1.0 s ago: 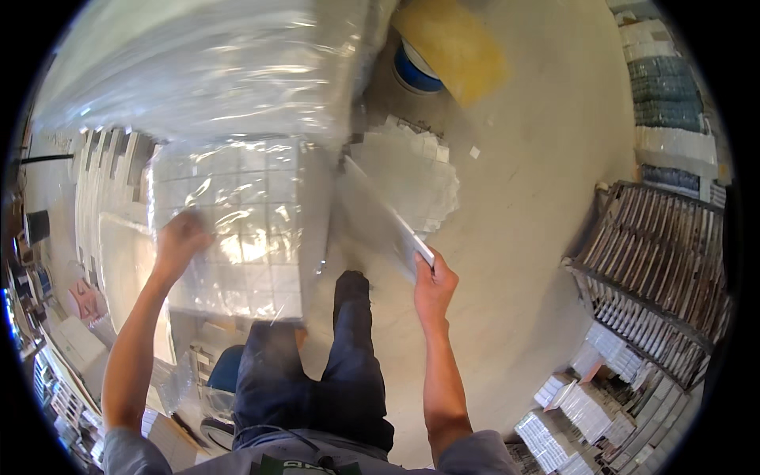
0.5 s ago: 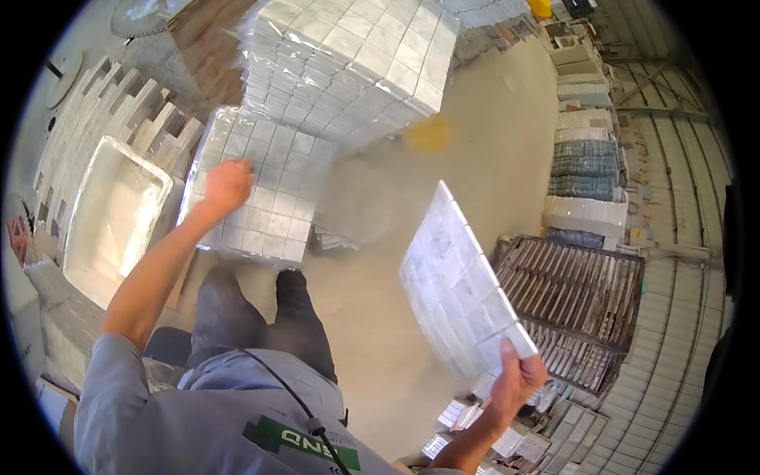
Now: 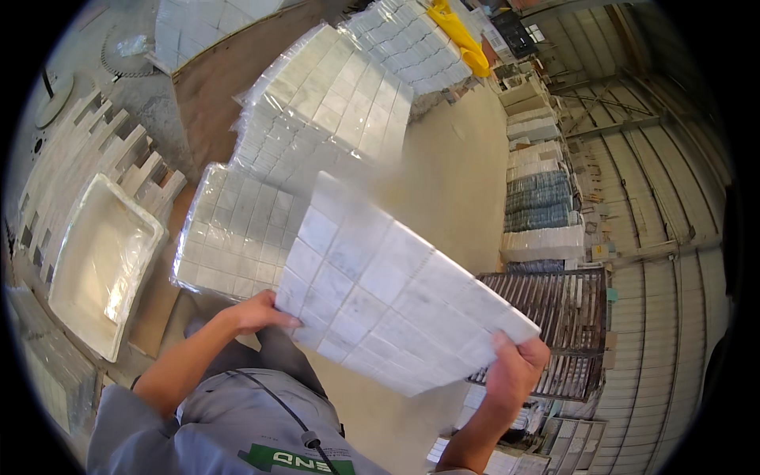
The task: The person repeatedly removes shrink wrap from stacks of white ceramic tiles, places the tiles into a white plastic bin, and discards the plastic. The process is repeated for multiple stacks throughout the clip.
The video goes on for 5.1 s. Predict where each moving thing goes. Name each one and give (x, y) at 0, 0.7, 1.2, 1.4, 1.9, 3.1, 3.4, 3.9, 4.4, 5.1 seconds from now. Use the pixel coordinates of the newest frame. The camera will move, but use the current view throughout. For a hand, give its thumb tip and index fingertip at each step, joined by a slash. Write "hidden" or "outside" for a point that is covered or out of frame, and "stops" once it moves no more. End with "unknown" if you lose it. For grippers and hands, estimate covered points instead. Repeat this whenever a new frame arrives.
white marble mosaic tile sheet: (395, 291) (250, 247) (240, 235) (239, 235) (237, 233) (238, 239) stops
clear plastic sheet: hidden hidden hidden hidden hidden hidden (125, 258) (128, 270) (103, 271) (145, 287)
left hand: (296, 322)/(305, 307) (209, 277)/(209, 279) (203, 263)/(204, 265) (202, 266)/(202, 269) (189, 271)/(179, 265) (190, 262)/(180, 246) (144, 281)/(130, 287) (115, 299)/(116, 300) (83, 260)/(84, 274) (136, 278)/(141, 283)
right hand: (495, 332)/(499, 315) (329, 219)/(327, 213) (303, 204)/(303, 201) (305, 210)/(305, 205) (318, 242)/(320, 235) (302, 262)/(305, 266) (336, 330)/(334, 332) (314, 349)/(313, 349) (320, 298)/(317, 298) (160, 290)/(156, 288)

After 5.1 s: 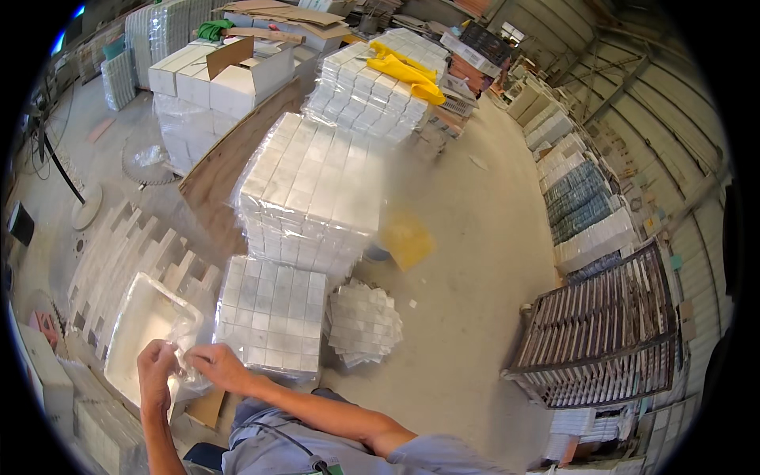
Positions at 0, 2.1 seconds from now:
clear plastic sheet: (180, 356) (237, 390)
left hand: (170, 348)/(176, 352) (186, 381)/(185, 380)
right hand: (191, 358)/(189, 357) (302, 384)/(303, 384)

